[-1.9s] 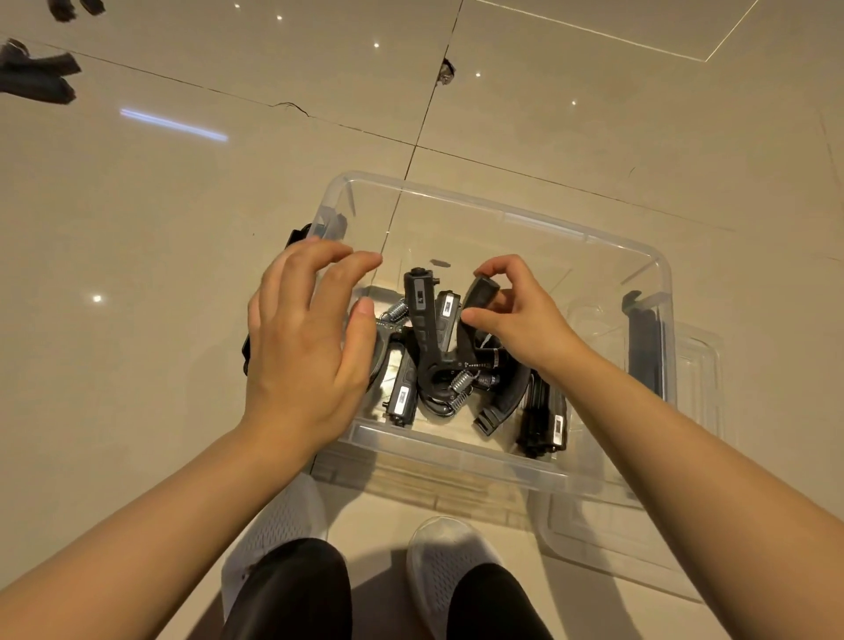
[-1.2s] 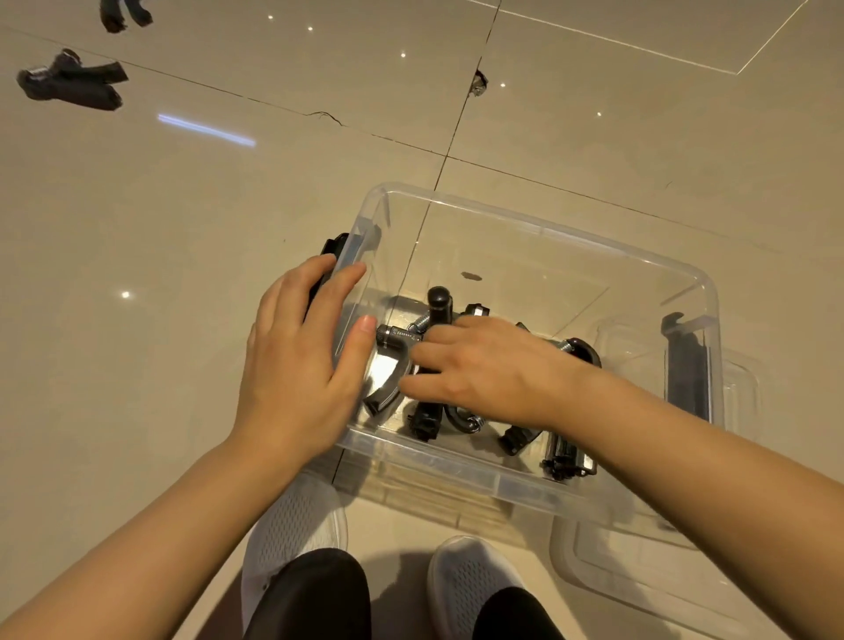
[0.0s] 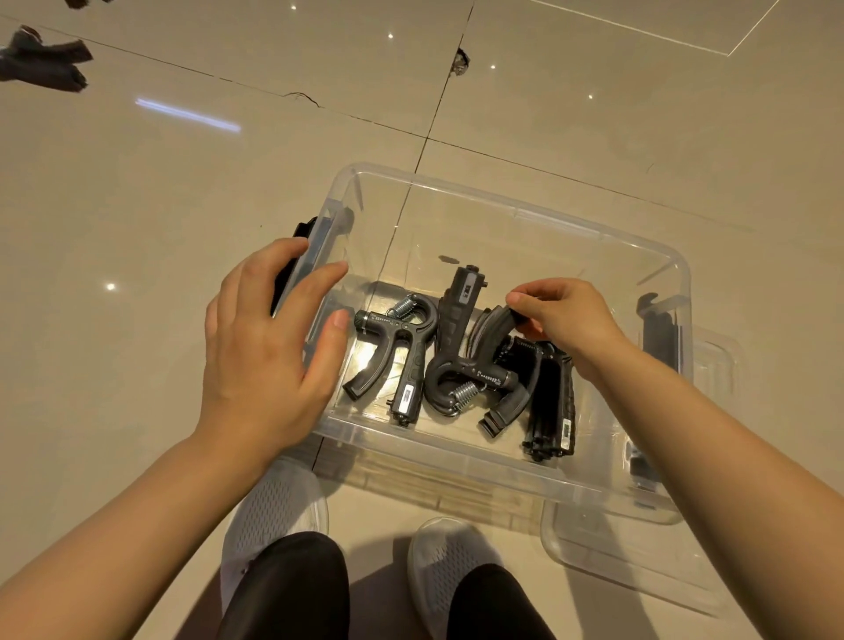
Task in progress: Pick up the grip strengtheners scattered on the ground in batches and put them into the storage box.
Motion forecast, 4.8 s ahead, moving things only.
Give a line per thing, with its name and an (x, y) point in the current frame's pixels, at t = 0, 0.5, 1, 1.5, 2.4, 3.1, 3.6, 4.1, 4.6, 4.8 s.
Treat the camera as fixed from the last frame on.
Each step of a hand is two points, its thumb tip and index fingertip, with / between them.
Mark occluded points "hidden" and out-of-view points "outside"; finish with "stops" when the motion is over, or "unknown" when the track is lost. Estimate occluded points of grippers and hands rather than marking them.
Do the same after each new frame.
black grip strengthener: (464, 350) (459, 355) (436, 353) (436, 353) (436, 353) hidden hidden hidden hidden hidden
left hand: (336, 309)/(334, 264) (335, 307)/(331, 264) (388, 361)/(384, 304) (350, 371)/(370, 280) unknown
right hand: (508, 294)/(506, 296) (493, 351)/(472, 320) (510, 322)/(495, 285) (529, 314)/(500, 279) unknown

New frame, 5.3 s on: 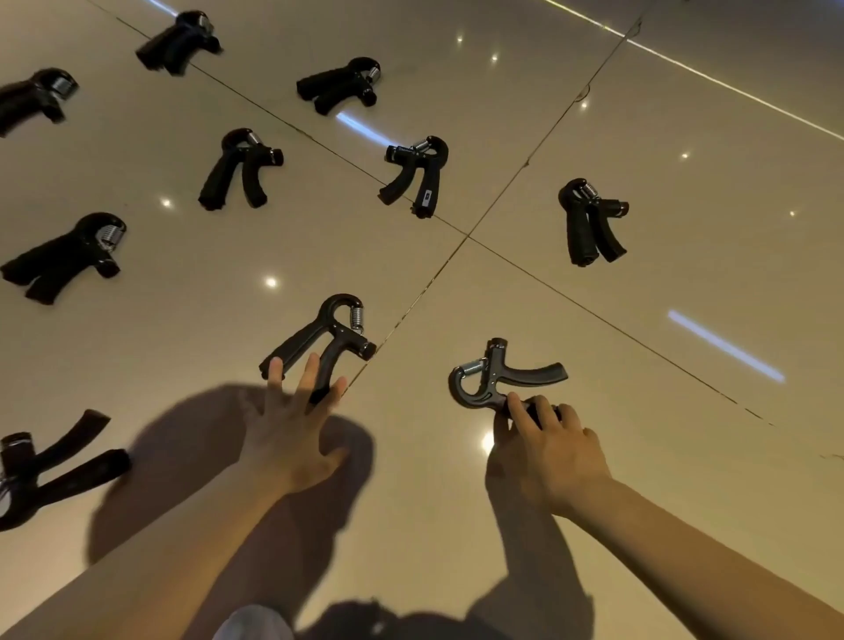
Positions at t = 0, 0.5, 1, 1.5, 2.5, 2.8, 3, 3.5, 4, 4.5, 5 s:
black grip strengthener: (323, 344) (350, 397) (354, 395) (350, 388) (358, 367) (344, 374) (344, 389) (456, 601) hidden hidden hidden
black grip strengthener: (502, 383) (442, 423) (448, 424) (466, 416) (464, 386) (473, 384) (502, 394) outside hidden hidden hidden
left hand: (354, 449)/(343, 373) (363, 486)/(338, 421) (363, 458)/(334, 410) (362, 421)/(340, 372) (398, 355)/(399, 343) (377, 371)/(380, 357) (375, 385)/(383, 360) unknown
right hand: (511, 462)/(512, 386) (481, 479)/(463, 417) (485, 468)/(473, 398) (490, 467)/(487, 387) (427, 394)/(438, 375) (454, 376)/(465, 358) (484, 380)/(494, 363) unknown

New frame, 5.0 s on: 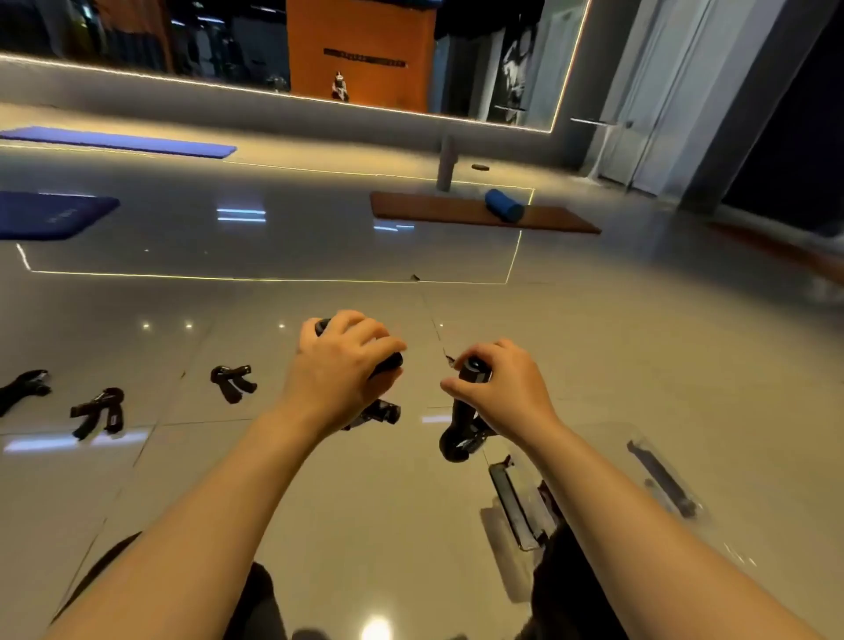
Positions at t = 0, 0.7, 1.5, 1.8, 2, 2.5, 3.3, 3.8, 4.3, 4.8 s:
black grip strengthener: (363, 383) (616, 397) (788, 453) (794, 440) (816, 450) (665, 457) (634, 477) (641, 470) (653, 443) (625, 459)
black grip strengthener: (468, 410) (661, 442) (708, 430) (734, 417) (747, 433) (639, 458) (625, 479) (630, 486) (624, 482) (624, 482)
left hand: (393, 374)/(396, 352) (574, 434)/(576, 417) (674, 433)/(652, 411) (683, 413)/(659, 395) (706, 439)/(683, 414) (614, 486)/(605, 472) (596, 500)/(583, 490) (601, 492)/(584, 486) (597, 456)/(591, 451) (601, 497)/(551, 458)
right hand: (439, 379)/(454, 364) (625, 426)/(639, 415) (673, 404)/(659, 382) (701, 386)/(692, 367) (714, 419)/(700, 393) (635, 485)/(627, 466) (611, 480)/(610, 467) (628, 489)/(621, 471) (592, 459)/(590, 444) (572, 450)/(561, 439)

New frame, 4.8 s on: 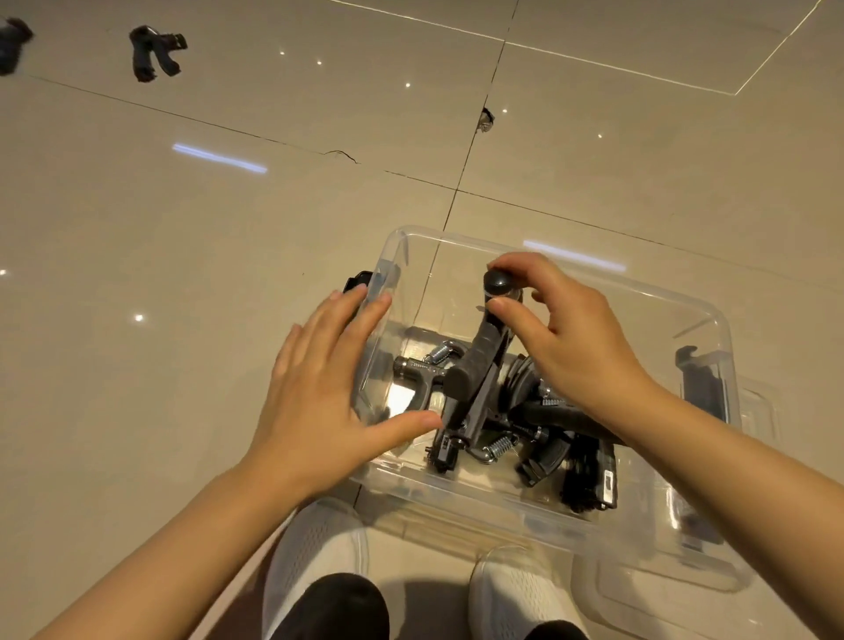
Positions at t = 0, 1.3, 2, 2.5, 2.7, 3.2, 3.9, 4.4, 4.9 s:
black grip strengthener: (476, 363) (413, 375) (411, 380) (417, 380) (415, 378) (415, 378) (418, 391) (424, 401) (444, 386)
left hand: (443, 415)/(398, 286) (437, 423)/(394, 292) (434, 421)/(397, 293) (440, 421)/(401, 295) (438, 422)/(407, 302) (439, 419)/(407, 305) (438, 416)/(408, 308) (438, 415)/(408, 305) (507, 451)/(486, 391)
right hand: (489, 297)/(483, 265) (443, 367)/(401, 328) (431, 382)/(395, 344) (427, 384)/(401, 343) (468, 387)/(443, 335) (483, 419)/(443, 340) (427, 392)/(405, 334) (436, 374)/(405, 342) (552, 493)/(552, 405)

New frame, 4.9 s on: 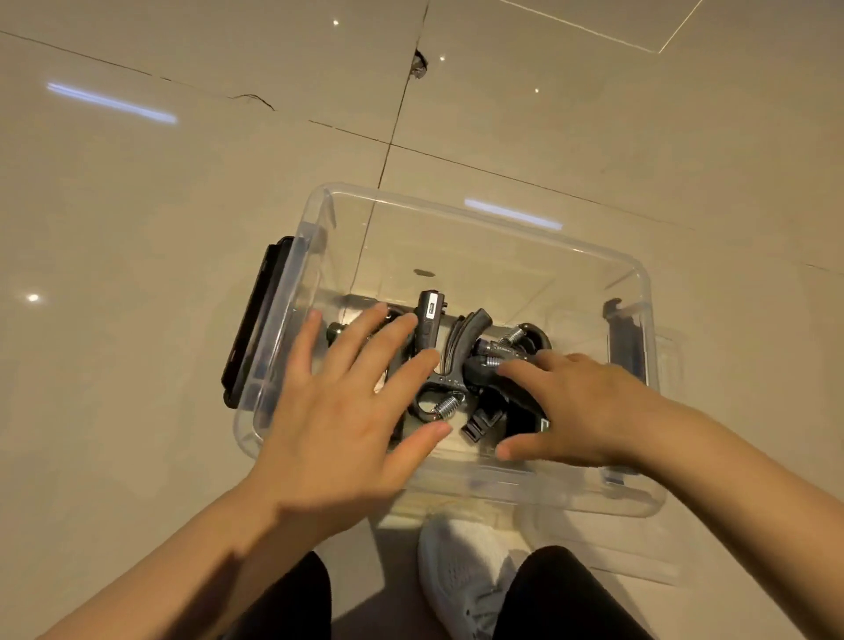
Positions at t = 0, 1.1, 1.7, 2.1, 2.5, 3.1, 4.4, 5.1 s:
black grip strengthener: (506, 383) (492, 367) (496, 374) (501, 373) (522, 382) (522, 380) hidden hidden
left hand: (445, 419)/(423, 359) (430, 416)/(413, 372) stops
right hand: (491, 452)/(491, 366) (458, 394)/(461, 328) (503, 370)/(490, 317) (513, 348)/(483, 314) (533, 353)/(524, 319) (544, 349)/(526, 322) unknown

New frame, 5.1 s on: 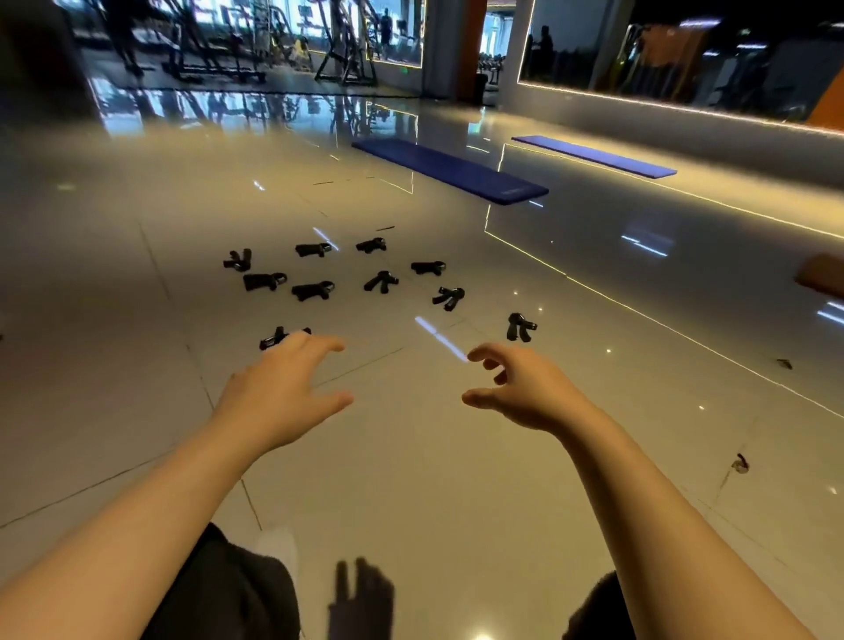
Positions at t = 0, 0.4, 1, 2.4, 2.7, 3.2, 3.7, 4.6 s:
black grip strengthener: (281, 338) (281, 338) (281, 338) (281, 338) (281, 338) (290, 334) (296, 315) (308, 296)
black grip strengthener: (313, 290) (313, 290) (313, 290) (313, 290) (322, 294) (340, 310) (334, 291) (349, 291)
left hand: (356, 388)/(346, 336) (270, 322)/(259, 293) (286, 261)/(271, 231) (293, 324)/(275, 312) (293, 322)/(276, 312) (307, 326)/(295, 316) (309, 316)/(305, 300) (326, 289)/(323, 287)
right hand: (458, 391)/(463, 350) (344, 299)/(356, 267) (309, 226)/(317, 204) (311, 300)/(310, 287) (318, 302)/(317, 294) (334, 323)/(334, 308) (319, 295)/(325, 280) (340, 291)/(339, 286)

